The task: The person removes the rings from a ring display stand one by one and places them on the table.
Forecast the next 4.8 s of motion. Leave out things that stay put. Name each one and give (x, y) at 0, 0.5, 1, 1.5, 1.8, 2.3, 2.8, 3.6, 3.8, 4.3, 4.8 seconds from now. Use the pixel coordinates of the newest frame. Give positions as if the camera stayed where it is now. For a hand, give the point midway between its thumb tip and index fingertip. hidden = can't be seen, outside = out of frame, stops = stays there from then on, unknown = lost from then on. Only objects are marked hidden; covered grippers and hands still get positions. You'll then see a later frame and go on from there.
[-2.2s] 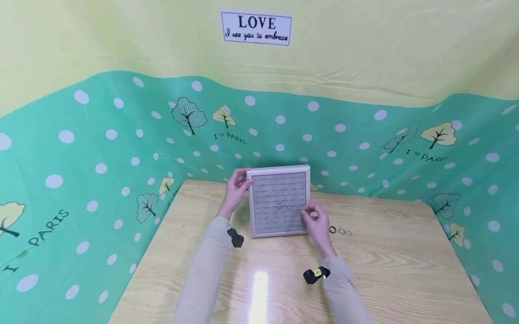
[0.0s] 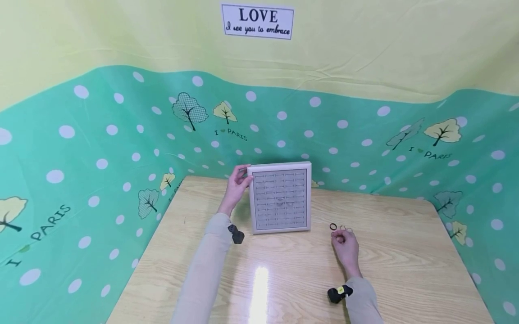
thin pale metal ring: (289, 203) (289, 203) (289, 203) (289, 203) (289, 203) (289, 203) (289, 203) (290, 204) (290, 204) (293, 209) (301, 216)
right hand: (332, 238) (332, 239) (332, 238) (323, 228) (312, 223) (300, 211) (291, 205) (289, 207) (289, 208) (292, 212) (300, 219)

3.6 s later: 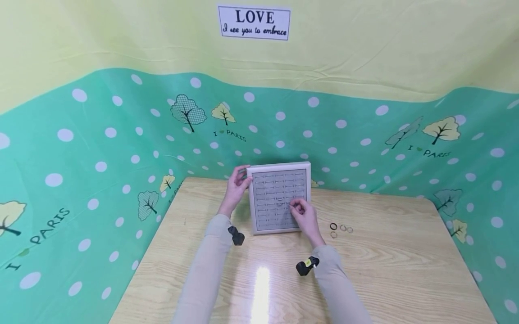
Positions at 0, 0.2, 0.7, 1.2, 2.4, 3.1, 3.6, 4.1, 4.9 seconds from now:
thin pale metal ring: (289, 204) (289, 204) (293, 209) (301, 216) (321, 229) (339, 233) (342, 234) stops
right hand: (289, 208) (289, 209) (291, 212) (300, 219) (320, 233) (338, 234) (342, 238) stops

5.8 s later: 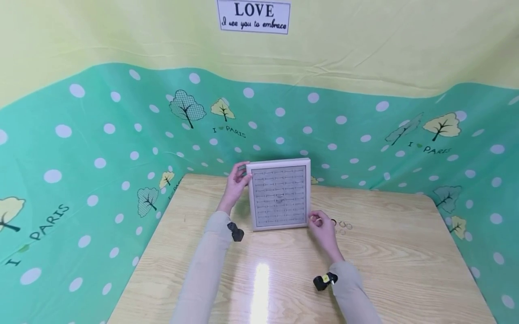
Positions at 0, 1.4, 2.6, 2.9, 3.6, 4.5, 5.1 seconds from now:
thin silver ring: (279, 195) (279, 196) (293, 204) (302, 206) (318, 213) (341, 224) (349, 232)
right hand: (307, 220) (277, 198) (292, 208) (301, 209) (317, 214) (340, 226) (350, 234)

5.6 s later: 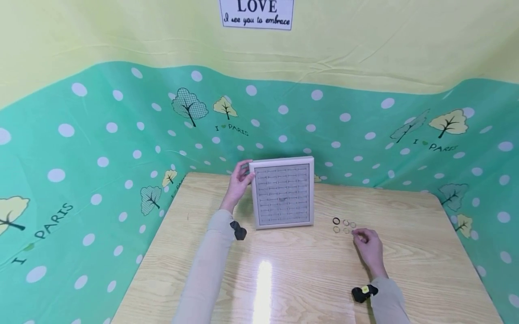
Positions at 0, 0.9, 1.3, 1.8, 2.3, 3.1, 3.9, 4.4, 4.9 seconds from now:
right hand: (354, 236) (355, 235) (355, 234) (344, 226) (325, 214) (297, 205) (281, 202) stops

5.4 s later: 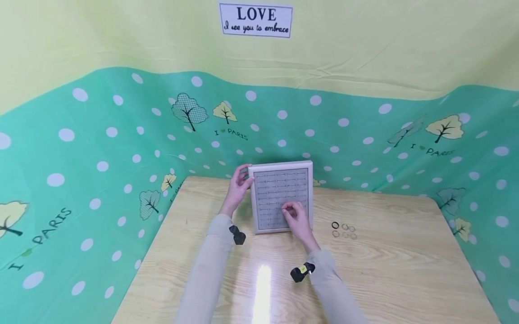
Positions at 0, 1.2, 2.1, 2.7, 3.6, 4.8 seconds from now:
slim metal ring: (283, 208) (307, 210) (327, 216) (343, 221) (358, 227) (359, 231)
right hand: (281, 211) (305, 213) (328, 218) (343, 222) (360, 229) (361, 233)

